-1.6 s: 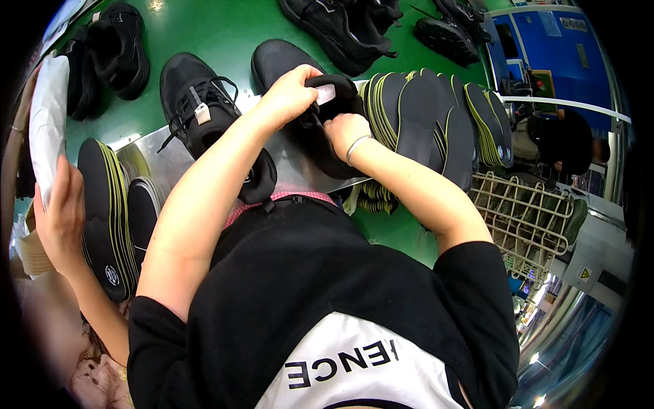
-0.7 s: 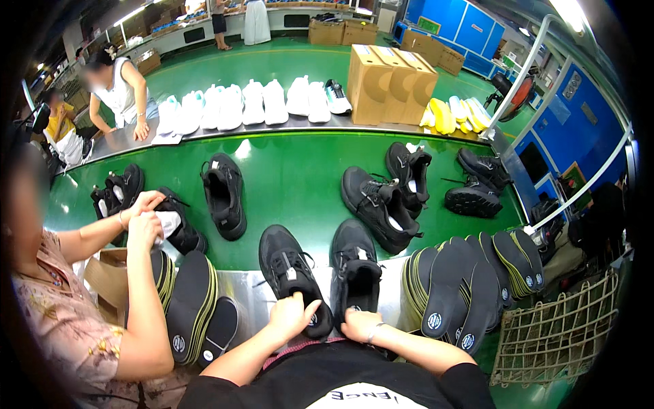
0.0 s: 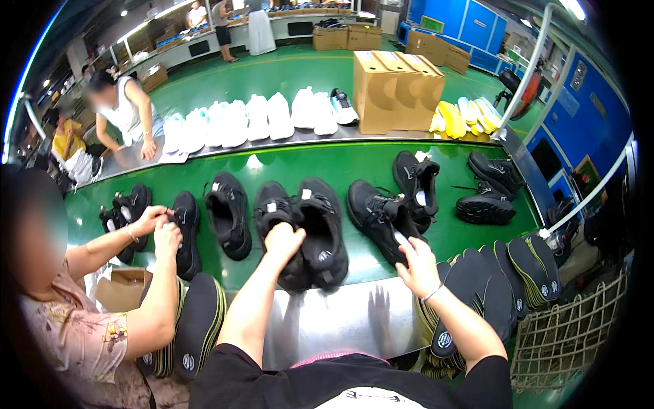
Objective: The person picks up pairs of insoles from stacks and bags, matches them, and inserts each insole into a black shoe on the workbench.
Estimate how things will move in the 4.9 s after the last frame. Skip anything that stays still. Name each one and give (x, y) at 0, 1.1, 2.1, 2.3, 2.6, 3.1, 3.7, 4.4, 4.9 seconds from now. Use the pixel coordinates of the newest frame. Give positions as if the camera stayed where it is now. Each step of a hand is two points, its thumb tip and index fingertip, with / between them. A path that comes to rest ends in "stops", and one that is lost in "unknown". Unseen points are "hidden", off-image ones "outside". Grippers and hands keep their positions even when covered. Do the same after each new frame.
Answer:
black shoe: (279, 227) (259, 230) stops
black shoe: (322, 230) (292, 223) stops
black shoe: (382, 220) (378, 226) (347, 301) (350, 301) (353, 303) (353, 303) (351, 306) stops
black shoe: (417, 186) (414, 183) (388, 283) stops
black and yellow insole: (458, 302) (458, 302) (458, 302) (460, 299) (464, 288) (378, 338) (404, 351) (371, 338) (356, 320)
left hand: (301, 232)/(286, 232) (346, 307)/(343, 298) (348, 333)/(334, 314) (354, 332)/(337, 316) (343, 325)/(333, 303) (385, 329)/(388, 318) (367, 283)/(363, 273) (351, 285)/(348, 279) (352, 284)/(348, 278)
right hand: (400, 268)/(404, 248) (413, 232)/(417, 222) (434, 307)/(448, 300) (441, 299)/(466, 289) (455, 296)/(472, 279) (385, 352)/(385, 348) (406, 359)/(415, 358) (389, 367)/(401, 350) (363, 333)/(365, 331)

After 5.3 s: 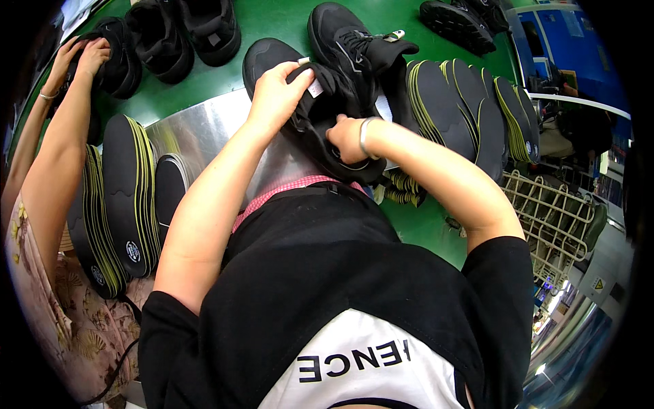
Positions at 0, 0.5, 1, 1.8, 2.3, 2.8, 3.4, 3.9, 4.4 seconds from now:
black shoe: (312, 110) (309, 112) (294, 110) (255, 104) stops
black shoe: (362, 63) (362, 63) (362, 63) (361, 92) (360, 93) (358, 106) (352, 109) stops
black and yellow insole: (325, 128) (325, 133) (307, 129) hidden hidden hidden hidden hidden hidden
black and yellow insole: hidden hidden (489, 150) (489, 155) (506, 144) (406, 181) (386, 137) (366, 122) (365, 123)
left hand: (310, 72)/(305, 65) (307, 73)/(300, 66) (274, 65)/(274, 55) (346, 117)/(330, 66) (386, 78)/(375, 52) (371, 73)/(359, 68) (357, 71)/(346, 73) (352, 70)/(344, 73) (353, 75)/(344, 79)
right hand: (342, 157)/(335, 143) (352, 175)/(347, 168) (360, 133)/(361, 118) (469, 142)/(490, 149) (497, 140)/(510, 144) (383, 155)/(385, 153) (394, 180)/(406, 179) (370, 147)/(369, 142) (373, 154)/(369, 138)

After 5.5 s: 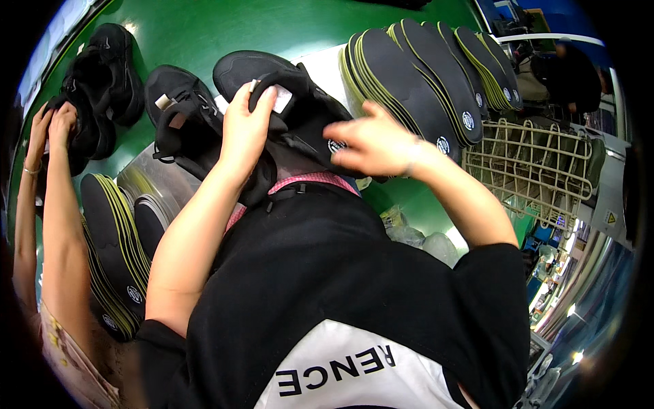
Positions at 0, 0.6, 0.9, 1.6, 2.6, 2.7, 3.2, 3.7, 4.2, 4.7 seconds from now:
black shoe: (198, 128) (198, 128) (198, 128) (198, 128) (198, 128) (198, 128) (198, 128) (171, 99) (127, 48) (125, 69)
black shoe: (293, 110) (292, 110) (295, 108) (298, 110) (289, 108) (287, 108) (292, 109) (239, 97) (176, 44) (171, 47)
black and yellow insole: (317, 135) (315, 120) (317, 116) (325, 124) (320, 119) (318, 117) (322, 124) (245, 126) (178, 59) hidden
left hand: (272, 87)/(271, 85) (282, 75)/(273, 72) (285, 75)/(278, 74) (281, 78)/(270, 72) (268, 78)/(275, 82) (265, 72)/(275, 81) (256, 103)/(240, 86) (211, 123)/(191, 126) (139, 60)/(129, 62) (234, 109)/(226, 97)
right hand: (346, 152)/(339, 131) (336, 129)/(339, 114) (334, 121)/(336, 115) (362, 120)/(353, 103) (343, 167)/(344, 148) (341, 163)/(341, 145) (353, 129)/(351, 109) (287, 134)/(287, 122) outside outside

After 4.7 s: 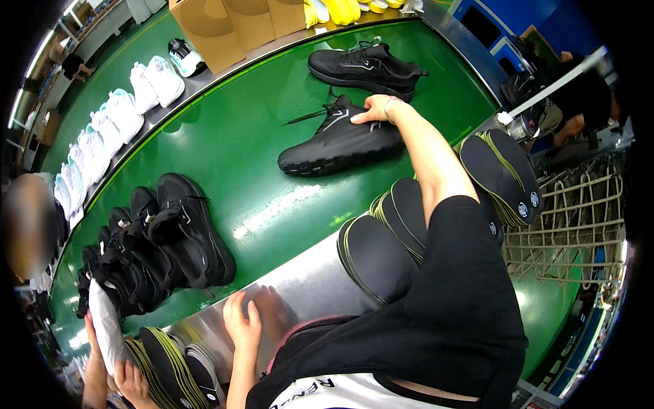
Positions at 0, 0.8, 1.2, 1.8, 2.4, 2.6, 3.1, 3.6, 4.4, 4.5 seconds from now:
black shoe: (342, 141) (295, 310) (285, 328) (291, 326) (294, 325) (290, 335) stops
left hand: (249, 304)/(241, 294) (295, 331)/(273, 314) (295, 342)/(260, 330) (274, 311)/(270, 293) (274, 314)/(272, 296) (265, 326)/(263, 313) (263, 337)/(240, 317) (408, 377)/(421, 367) (393, 330)/(388, 323) (389, 325)/(384, 319)
right hand: (353, 124)/(368, 113) (308, 336)/(311, 334) (322, 353)/(320, 338) (285, 312)/(284, 304) (285, 314)/(284, 305) (304, 348)/(312, 324) (372, 363)/(374, 360) (411, 360)/(407, 361) (409, 335)/(409, 332) (408, 332)/(408, 329)

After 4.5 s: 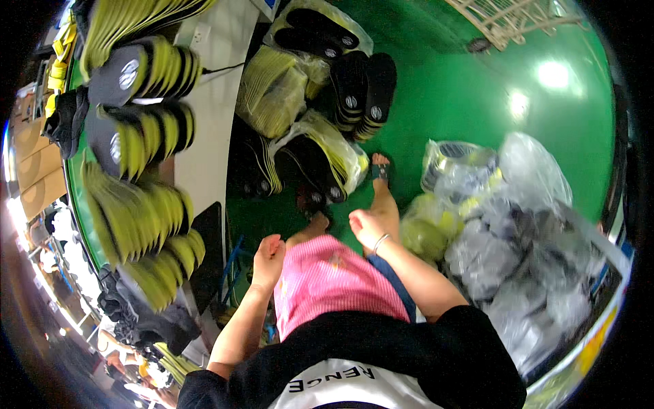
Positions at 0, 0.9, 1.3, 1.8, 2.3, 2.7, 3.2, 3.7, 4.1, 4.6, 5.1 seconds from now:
clear plastic bag of insoles: (273, 90) (272, 90) (274, 96) (273, 88) (272, 95) (278, 95) (275, 97) (275, 97) (274, 100) (276, 106) (269, 98)
left hand: (283, 242)/(278, 236) (256, 101)/(254, 99) (252, 100)/(251, 100) (277, 107)/(273, 104) (290, 109)/(283, 101) (292, 122)/(282, 116) (289, 126)/(284, 122) (281, 135)/(277, 133) (285, 128)/(284, 126) (267, 145)/(259, 148) (262, 98)/(261, 96)
right hand: (354, 220)/(353, 216) (333, 183)/(328, 176) (289, 106)/(292, 106) (293, 104)/(294, 104) (290, 105)/(293, 106) (304, 94)/(308, 93) (292, 117)/(286, 113) (298, 109)/(298, 104) (304, 106)/(302, 105) (290, 100)/(290, 97) (273, 94)/(273, 89)

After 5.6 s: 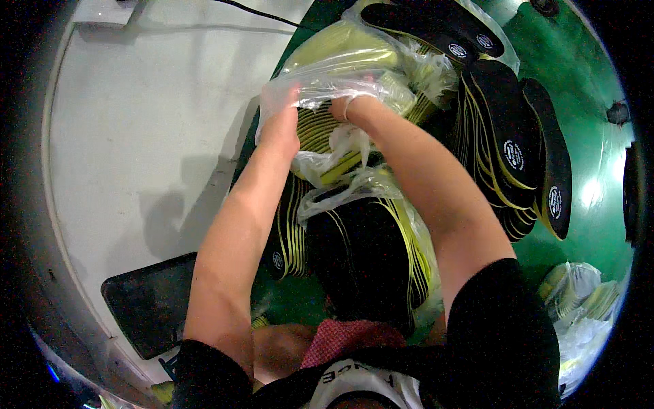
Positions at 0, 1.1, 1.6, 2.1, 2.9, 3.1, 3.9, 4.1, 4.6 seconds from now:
clear plastic bag of insoles: (335, 97) (343, 87) (345, 88) (342, 97) (335, 104) (341, 105) (477, 199) stops
bunch of yellow-bottomed insoles: hidden hidden hidden hidden hidden hidden (444, 119) (463, 26) hidden
yellow-bottomed insoles: hidden hidden hidden hidden hidden hidden hidden (289, 222) (316, 310)
left hand: (296, 83)/(284, 81) (315, 87)/(312, 75) (317, 94)/(310, 82) (310, 96)/(306, 87) (318, 101)/(305, 88) (318, 97)/(309, 81) (265, 204)/(255, 168) (218, 251)/(217, 214) (265, 355)/(276, 299)
right hand: (329, 108)/(325, 85) (352, 153)/(357, 128) (361, 153)/(362, 137) (357, 142)/(356, 131) (372, 138)/(352, 121) (385, 132)/(363, 121) unknown

